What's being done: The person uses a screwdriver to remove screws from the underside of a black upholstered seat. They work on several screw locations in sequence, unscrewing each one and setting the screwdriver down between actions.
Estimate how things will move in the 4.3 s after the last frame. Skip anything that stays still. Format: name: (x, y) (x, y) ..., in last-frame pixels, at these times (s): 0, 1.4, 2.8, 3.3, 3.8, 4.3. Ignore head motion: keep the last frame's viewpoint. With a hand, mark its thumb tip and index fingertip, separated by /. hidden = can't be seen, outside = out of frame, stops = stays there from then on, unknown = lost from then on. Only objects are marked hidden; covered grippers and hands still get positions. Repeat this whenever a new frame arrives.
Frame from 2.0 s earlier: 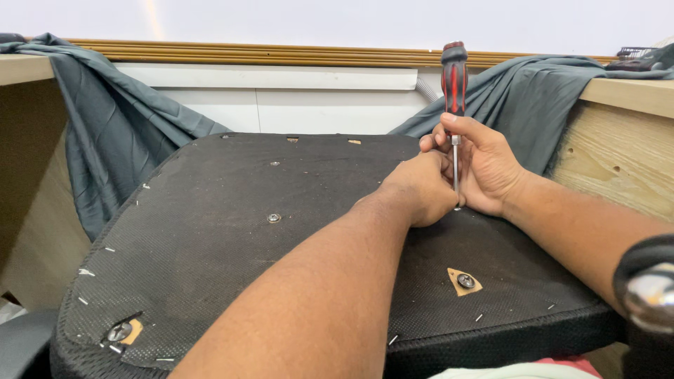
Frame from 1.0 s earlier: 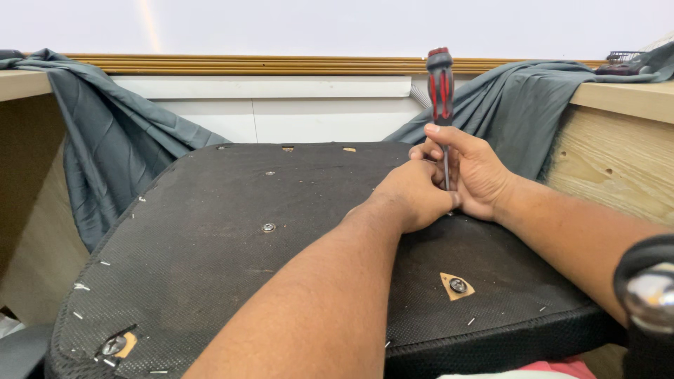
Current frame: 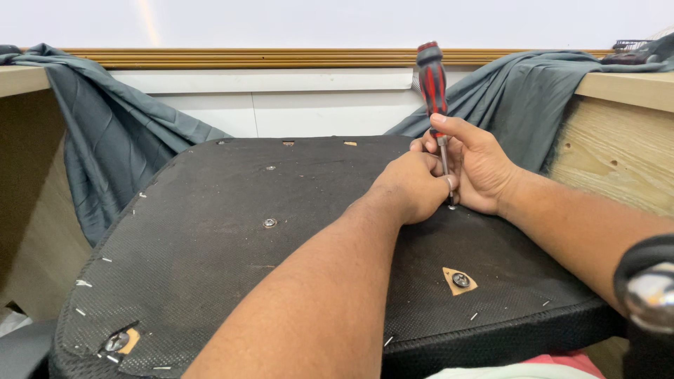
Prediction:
red and black screwdriver: (437, 108) (454, 108) (434, 111) (462, 120) (467, 114) (462, 110)
left hand: (454, 183)/(443, 187) (458, 174)/(455, 179) (466, 195)/(455, 169) (463, 213)/(442, 202) (453, 210)/(451, 208) (461, 202)/(445, 203)
right hand: (437, 113)/(436, 147) (452, 104)/(436, 135) (440, 113)/(423, 139) (459, 111)/(449, 136) (458, 108)/(453, 134) (455, 104)/(446, 131)

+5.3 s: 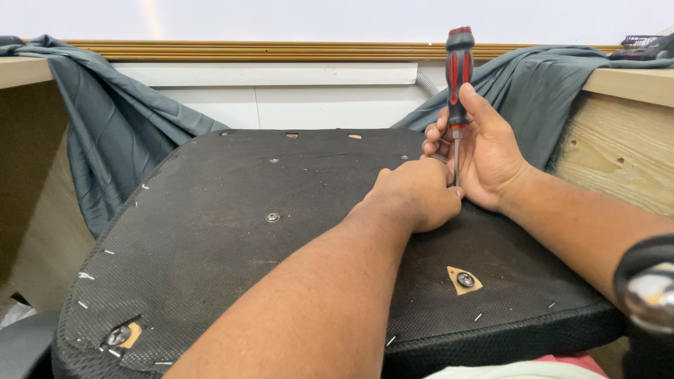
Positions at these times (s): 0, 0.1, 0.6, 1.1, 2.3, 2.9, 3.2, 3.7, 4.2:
left hand: (461, 197)/(446, 195) (467, 194)/(457, 182) (470, 174)/(454, 170) (466, 164)/(438, 141) (466, 172)/(452, 169) (466, 176)/(449, 175) (464, 172)/(460, 163) (467, 172)/(457, 165) (466, 178)/(451, 168)
right hand: (470, 85)/(447, 125) (463, 89)/(445, 122) (443, 115)/(439, 134) (446, 115)/(439, 135) (449, 116)/(442, 133) (440, 119)/(433, 134) (436, 126)/(422, 139) (443, 120)/(436, 133) (441, 118)/(431, 133)

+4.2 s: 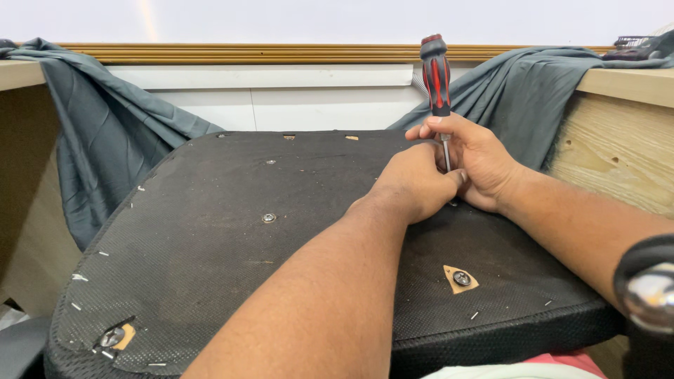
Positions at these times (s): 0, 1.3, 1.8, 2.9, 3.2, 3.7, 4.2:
left hand: (459, 179)/(444, 168) (457, 176)/(440, 161) (455, 180)/(441, 187) (454, 174)/(441, 171) (461, 170)/(441, 149) (456, 174)/(435, 151) (453, 169)/(442, 151)
right hand: (433, 119)/(423, 133) (431, 129)/(414, 142) (429, 130)/(417, 141) (428, 129)/(418, 143) (426, 131)/(415, 149) (428, 129)/(418, 144) (422, 127)/(414, 147)

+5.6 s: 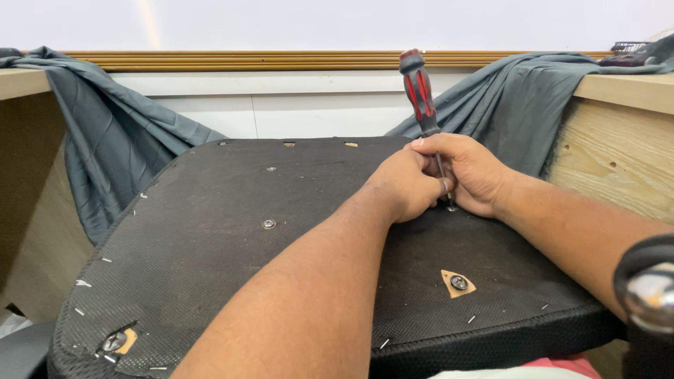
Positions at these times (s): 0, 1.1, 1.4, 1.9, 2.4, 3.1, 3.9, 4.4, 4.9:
red and black screwdriver: (427, 116) (431, 116) (430, 115) (403, 130) (402, 122) (384, 122) (333, 110) (332, 109) (327, 110)
small metal screw: (269, 223) (269, 223) (269, 223) hidden hidden hidden (323, 218) stops
left hand: (455, 183)/(449, 183) (466, 210)/(446, 188) (457, 205)/(447, 178) (419, 218)/(405, 210) (385, 204)/(370, 218) (364, 196)/(362, 199) (333, 193)/(329, 190) (338, 194)/(324, 194) (333, 186)/(324, 187)
right hand: (417, 143)/(411, 157) (421, 141)/(409, 155) (421, 142)/(410, 154) (398, 122)/(401, 161) (384, 133)/(381, 162) (361, 148)/(359, 169) (332, 156)/(311, 164) (326, 165)/(303, 164) (326, 166)/(296, 161)

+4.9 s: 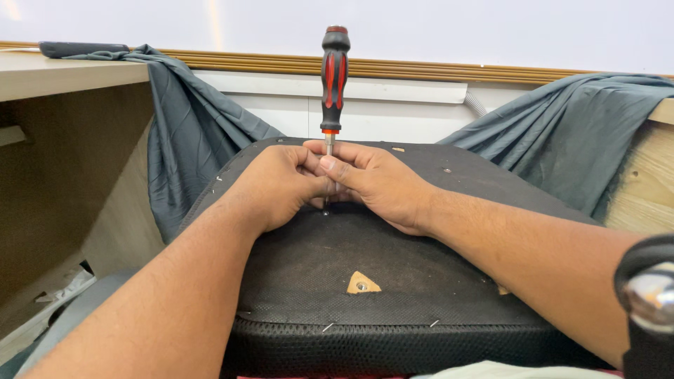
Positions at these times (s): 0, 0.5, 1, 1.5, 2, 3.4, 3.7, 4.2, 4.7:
red and black screwdriver: (333, 107) (339, 108) (342, 108) (344, 109) (359, 107) (350, 109) (360, 110) (363, 113) (365, 115)
left hand: (334, 180)/(329, 181) (338, 181)/(343, 184) (342, 193)/(340, 184) (344, 206)/(328, 202) (332, 209)/(321, 208) (341, 199)/(340, 185) (339, 197)/(327, 187) (334, 193)/(320, 196) (327, 201)/(321, 201)
right hand: (324, 159)/(302, 153) (325, 162)/(305, 161) (324, 160)/(299, 157) (338, 157)/(322, 162) (350, 152)/(336, 157) (331, 161)/(313, 171) (328, 171)/(321, 166) (336, 161)/(332, 166) (340, 155)/(332, 166)

